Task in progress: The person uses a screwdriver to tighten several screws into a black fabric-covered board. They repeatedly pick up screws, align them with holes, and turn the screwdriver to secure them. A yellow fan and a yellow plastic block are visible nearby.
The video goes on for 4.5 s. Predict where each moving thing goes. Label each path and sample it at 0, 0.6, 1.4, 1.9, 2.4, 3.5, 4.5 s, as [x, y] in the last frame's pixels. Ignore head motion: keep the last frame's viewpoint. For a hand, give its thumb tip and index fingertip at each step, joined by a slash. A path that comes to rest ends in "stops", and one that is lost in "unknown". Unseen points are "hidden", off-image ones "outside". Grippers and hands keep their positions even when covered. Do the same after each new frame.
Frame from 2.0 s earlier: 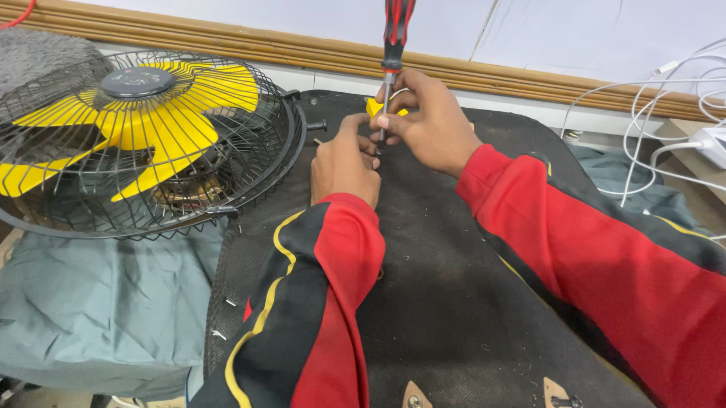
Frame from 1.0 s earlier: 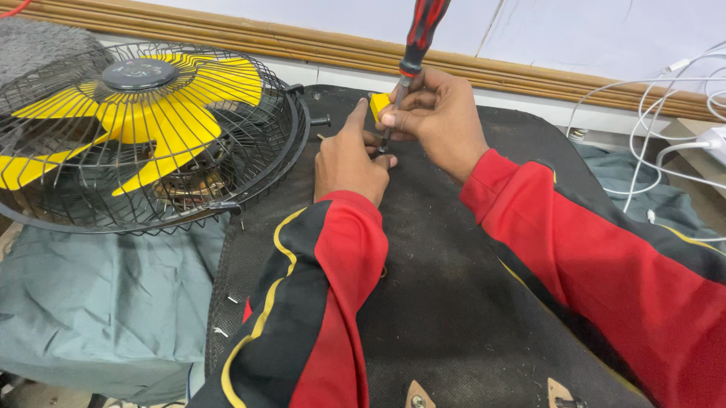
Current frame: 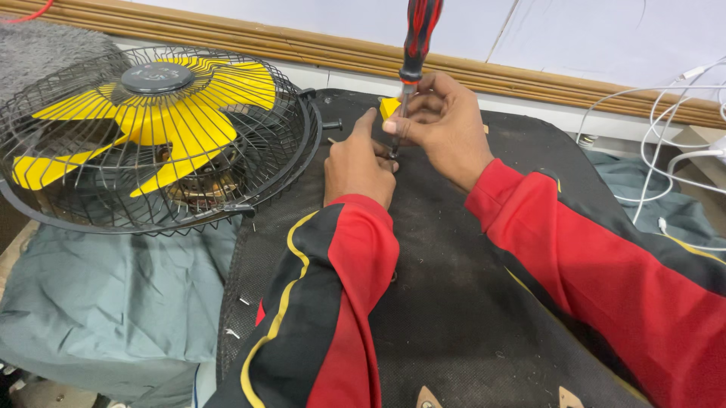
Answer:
red and black screwdriver: [413, 65] [438, 66] [426, 65] [418, 69] [431, 71] [421, 67] [428, 72]
left hand: [384, 164]/[369, 109] [388, 164]/[369, 108] [388, 165]/[351, 98] [394, 165]/[357, 99] [393, 165]/[369, 108] [402, 159]/[387, 125] [400, 156]/[378, 120]
right hand: [391, 122]/[399, 96] [406, 124]/[407, 106] [398, 115]/[409, 99] [394, 119]/[402, 96] [400, 117]/[404, 96] [393, 114]/[410, 98] [402, 119]/[395, 105]

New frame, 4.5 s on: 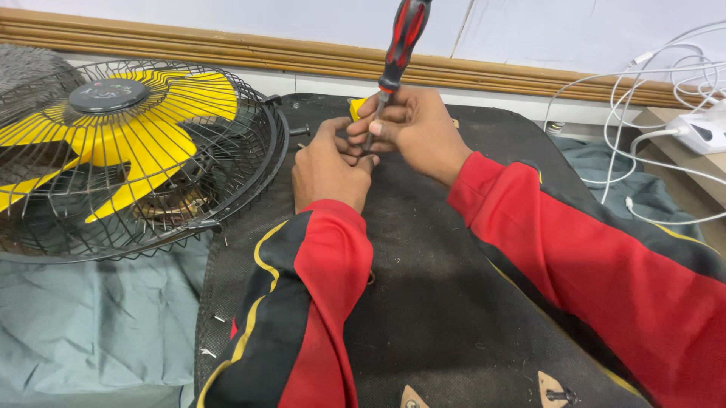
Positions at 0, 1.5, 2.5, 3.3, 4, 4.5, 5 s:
red and black screwdriver: [392, 74] [387, 75] [385, 77] [391, 79] [381, 81] [501, 133] [511, 143]
left hand: [372, 159]/[347, 124] [365, 172]/[344, 124] [365, 171]/[352, 134] [364, 170]/[349, 131] [365, 165]/[349, 122] [340, 169]/[328, 125] [345, 202]/[363, 174]
right hand: [371, 123]/[363, 108] [369, 121]/[364, 111] [374, 127]/[364, 109] [369, 124]/[359, 107] [362, 131]/[377, 119] [468, 169]/[468, 160] [474, 175]/[473, 163]

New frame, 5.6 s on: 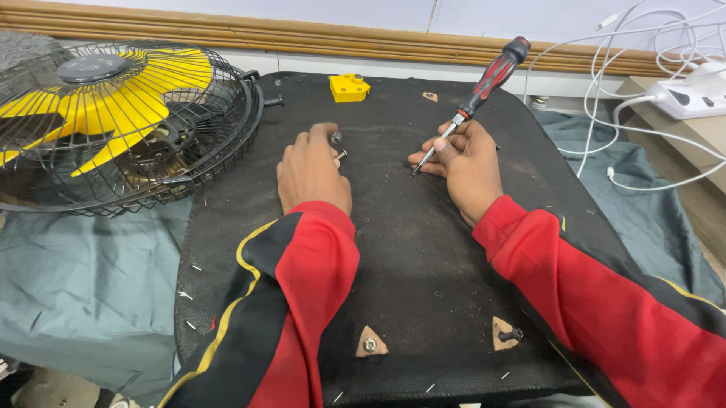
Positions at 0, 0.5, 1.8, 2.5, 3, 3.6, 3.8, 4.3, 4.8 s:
red and black screwdriver: [471, 104] [468, 103] [379, 52] [345, 47] [350, 49] [330, 50] [341, 47] [341, 54] [351, 54]
long silver bolt: [339, 156] [342, 138] stops
left hand: [330, 170]/[333, 129] [324, 147]/[310, 90] [332, 140]/[318, 97] [333, 139]/[316, 99] [333, 140]/[310, 97] [336, 139]/[314, 98] stops
right hand: [441, 139]/[440, 128] [440, 138]/[439, 128] [358, 93]/[357, 84] [328, 96]/[338, 72] [333, 93]/[332, 74] [331, 95]/[330, 80] [330, 100]/[333, 77] [331, 100]/[333, 88] [330, 96]/[334, 83]

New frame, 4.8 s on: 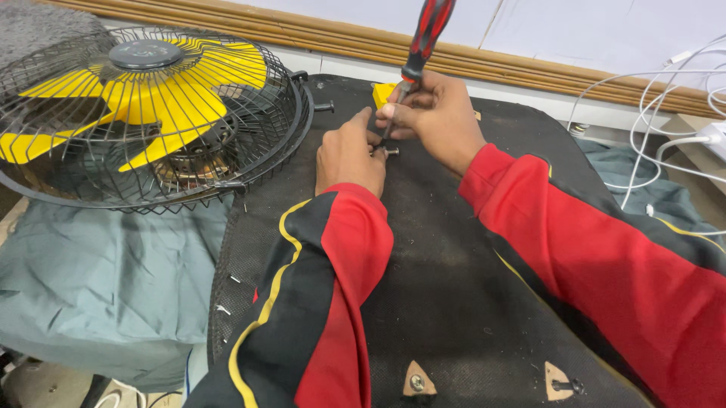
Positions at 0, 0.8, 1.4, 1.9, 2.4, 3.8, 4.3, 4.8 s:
red and black screwdriver: [415, 66] [424, 64] [409, 57] [421, 50] [412, 55] [516, 179] stops
left hand: [383, 151]/[369, 108] [383, 151]/[373, 111] [382, 149]/[372, 113] [383, 152]/[374, 119] [383, 152]/[372, 118] [379, 159]/[377, 151] [386, 157]/[378, 138] [397, 172]/[389, 160]
right hand: [387, 107]/[391, 94] outside outside [403, 31]/[414, 28] [392, 73]/[399, 41] [502, 186]/[516, 167] stops

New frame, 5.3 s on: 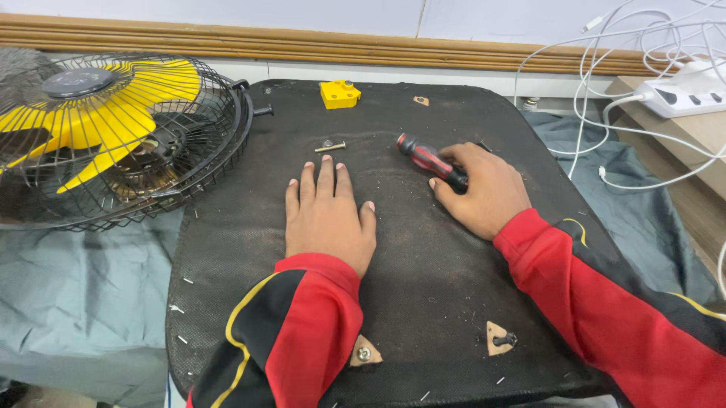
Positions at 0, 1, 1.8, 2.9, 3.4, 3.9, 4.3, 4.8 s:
red and black screwdriver: [451, 177] [448, 179] [448, 179] [459, 183] [419, 92] [392, 66] [351, 59] [347, 62]
small black screw: [483, 145] [432, 117] [322, 132] [322, 138] stops
left hand: [367, 204]/[334, 166] [355, 191]/[340, 165] [326, 149]/[318, 126] [330, 147]/[319, 135] [325, 149]/[317, 135] [328, 147]/[318, 131] [328, 149]/[315, 126] [329, 149]/[314, 124]
right hand: [434, 183]/[442, 157] [444, 124]/[445, 124] [338, 128]/[331, 125] [458, 196]/[460, 170] [419, 108]/[403, 109] [357, 95]/[363, 78] [330, 99]/[332, 84] [329, 101]/[327, 92]

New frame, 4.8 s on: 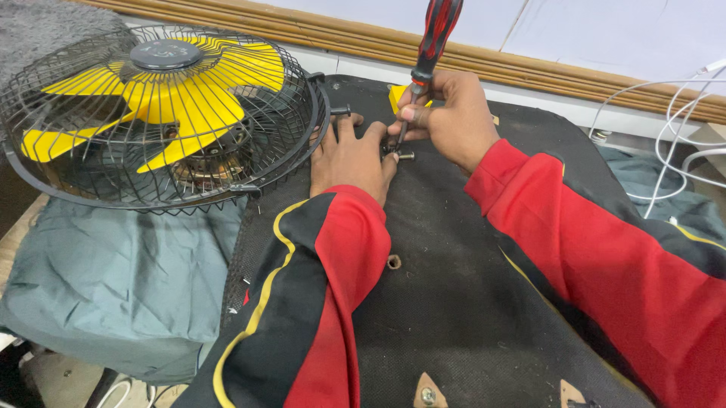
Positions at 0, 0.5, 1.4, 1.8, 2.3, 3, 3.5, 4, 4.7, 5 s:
red and black screwdriver: [423, 70] [422, 63] [434, 66] [436, 69] [433, 67] [432, 65] [434, 63] [440, 64] [446, 71] [430, 64]
left hand: [394, 161]/[382, 132] [395, 159]/[385, 138] stops
right hand: [405, 111]/[404, 101] [411, 90]/[414, 63] [444, 53]/[435, 24] [442, 61]/[443, 31] [443, 58]/[433, 34] [423, 70]/[448, 46] [440, 39]/outside [433, 43]/outside [444, 49]/[478, 8] [430, 27]/outside

